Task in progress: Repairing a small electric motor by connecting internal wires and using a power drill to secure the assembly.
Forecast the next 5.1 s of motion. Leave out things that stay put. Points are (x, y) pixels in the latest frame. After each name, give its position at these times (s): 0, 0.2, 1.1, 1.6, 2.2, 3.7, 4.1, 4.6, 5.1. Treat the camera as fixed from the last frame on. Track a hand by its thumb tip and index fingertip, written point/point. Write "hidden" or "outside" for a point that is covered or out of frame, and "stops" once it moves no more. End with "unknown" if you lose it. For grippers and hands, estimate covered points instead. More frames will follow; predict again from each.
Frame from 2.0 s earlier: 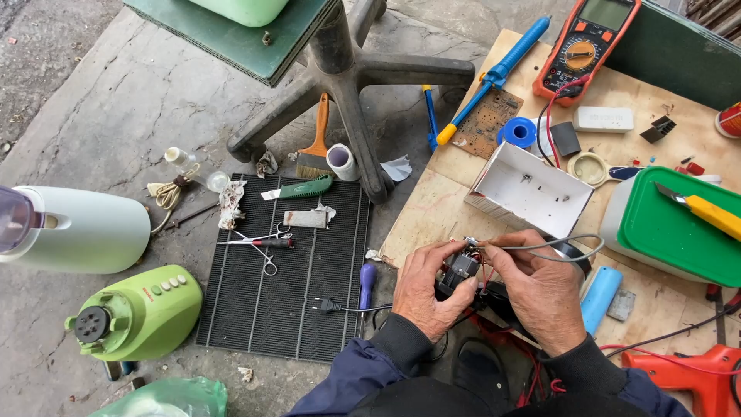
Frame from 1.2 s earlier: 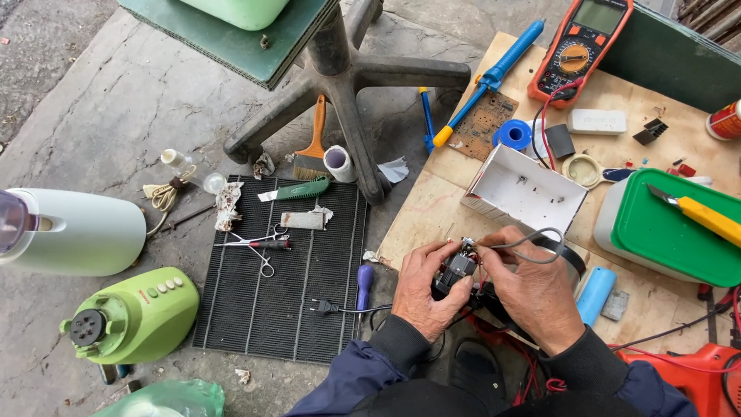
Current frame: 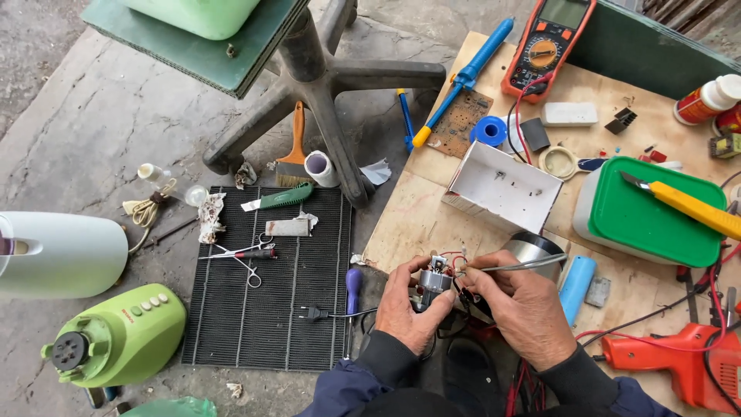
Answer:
looped metal wire tool: (527, 264) (512, 257) (476, 239) (449, 232) (447, 231) (464, 229) (483, 240) (480, 243) (476, 250)
left hand: (448, 294)/(430, 259) (447, 297)/(433, 264) (448, 289)/(421, 248) (427, 274)/(422, 248) (420, 268)/(424, 246) (430, 259)/(424, 242) (436, 255)/(432, 236) stops
right hand: (470, 273)/(464, 282) (467, 266)/(463, 263) (459, 258)/(453, 248) (438, 262)/(441, 268) (435, 258)/(441, 268) (441, 256)/(437, 251) (448, 255)/(446, 248) stops

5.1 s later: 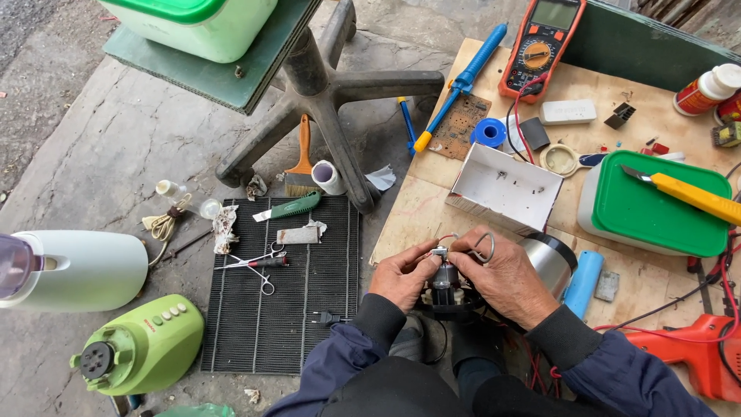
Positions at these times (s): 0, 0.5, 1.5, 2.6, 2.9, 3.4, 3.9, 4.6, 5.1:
small electric motor with wires: (442, 272) (443, 274) (446, 275) (444, 275) (447, 271) (443, 273) (425, 285) stops
looped metal wire tool: (479, 249) (489, 262) (497, 275) (498, 277) (497, 273) (500, 270) (493, 264) (505, 238) (500, 237)
left hand: (445, 259)/(439, 240) (432, 264)/(429, 255) (436, 260)/(432, 255) (444, 262)/(438, 244) (449, 264)/(434, 244) (474, 294)/(439, 245) (428, 302)/(424, 259) (441, 294)/(424, 258) (443, 294)/(423, 258)
right hand: (452, 253)/(447, 248) (453, 255)/(449, 251) (455, 256)/(454, 255) (455, 258)/(449, 256) (455, 255)/(450, 252) (462, 254)/(457, 255) (465, 269)/(455, 261) (470, 247)/(461, 265) (467, 247)/(462, 262)

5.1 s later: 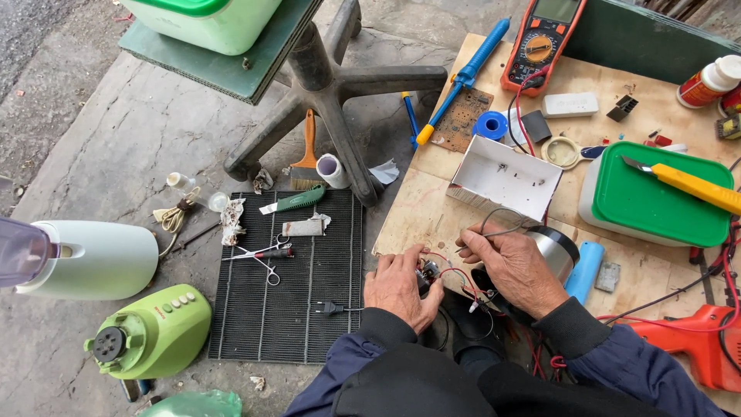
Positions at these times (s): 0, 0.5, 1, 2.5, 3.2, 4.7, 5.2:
looped metal wire tool: (498, 226) (473, 238) (491, 213) (463, 230) (465, 230) (461, 236) (458, 238)
left hand: (442, 283)/(423, 248) (441, 282)/(432, 257) (436, 286)/(430, 256) (437, 281)/(421, 270) stops
right hand: (465, 236)/(461, 251) (457, 241)/(456, 241) (454, 234)/(449, 244) (433, 259)/(429, 254) (436, 259)/(430, 253) (441, 263)/(436, 263) (442, 263)/(434, 261)

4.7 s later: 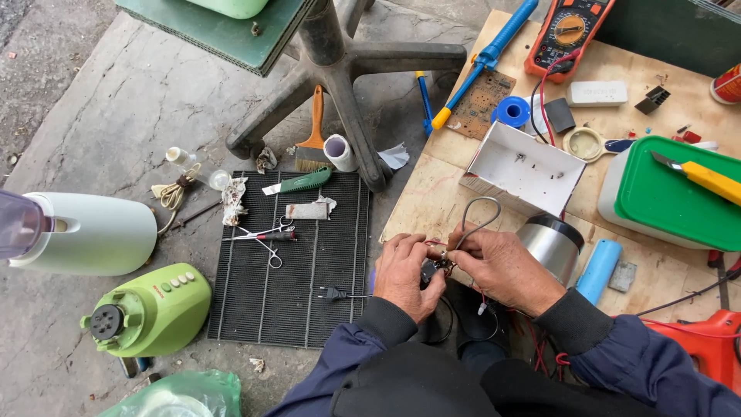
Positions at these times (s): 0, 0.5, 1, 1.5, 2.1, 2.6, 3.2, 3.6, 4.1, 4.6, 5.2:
looped metal wire tool: (472, 227) (470, 229) (498, 185) (432, 211) stops
right hand: (453, 254)/(448, 254) (454, 255)/(446, 253) (482, 225)/(482, 216) (535, 250)/(528, 206) (610, 315)/(615, 300) outside outside outside outside outside outside

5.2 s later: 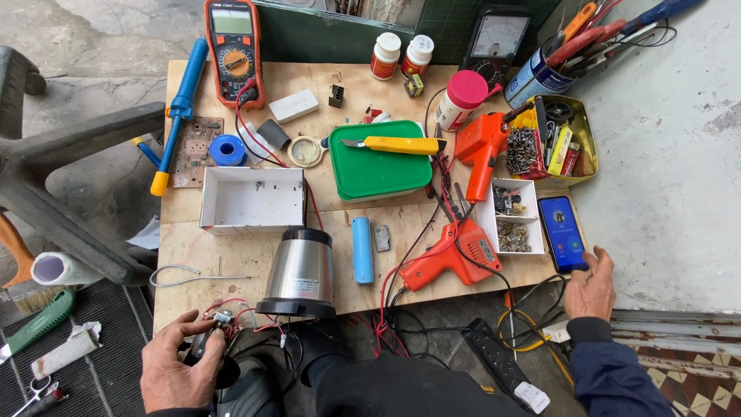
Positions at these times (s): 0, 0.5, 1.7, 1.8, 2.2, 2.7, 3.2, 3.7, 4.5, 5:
small electric motor with wires: (208, 335) (208, 333) (211, 335) (208, 337) (207, 336) (197, 347) (201, 342) stops
right hand: (584, 275)/(595, 249) (557, 290)/(566, 273) (411, 336)/(431, 365) (382, 348)/(380, 340) (352, 326)/(354, 334) (210, 340)/(210, 335) (235, 332)/(221, 323) (220, 329)/(228, 323) (218, 337)/(226, 324) (220, 321)/(232, 321)

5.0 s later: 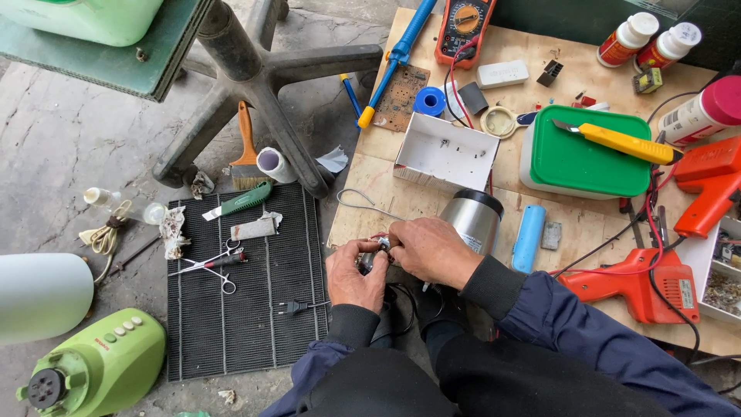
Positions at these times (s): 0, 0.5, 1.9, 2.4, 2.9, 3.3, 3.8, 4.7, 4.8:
right hand: (394, 248)/(401, 252) (392, 255)/(401, 253) (392, 246)/(397, 252) (394, 248)/(399, 254) (396, 251)/(398, 256) (397, 251)/(398, 256) (400, 251)/(402, 256) (405, 228)/(410, 223) (406, 226)/(410, 220)

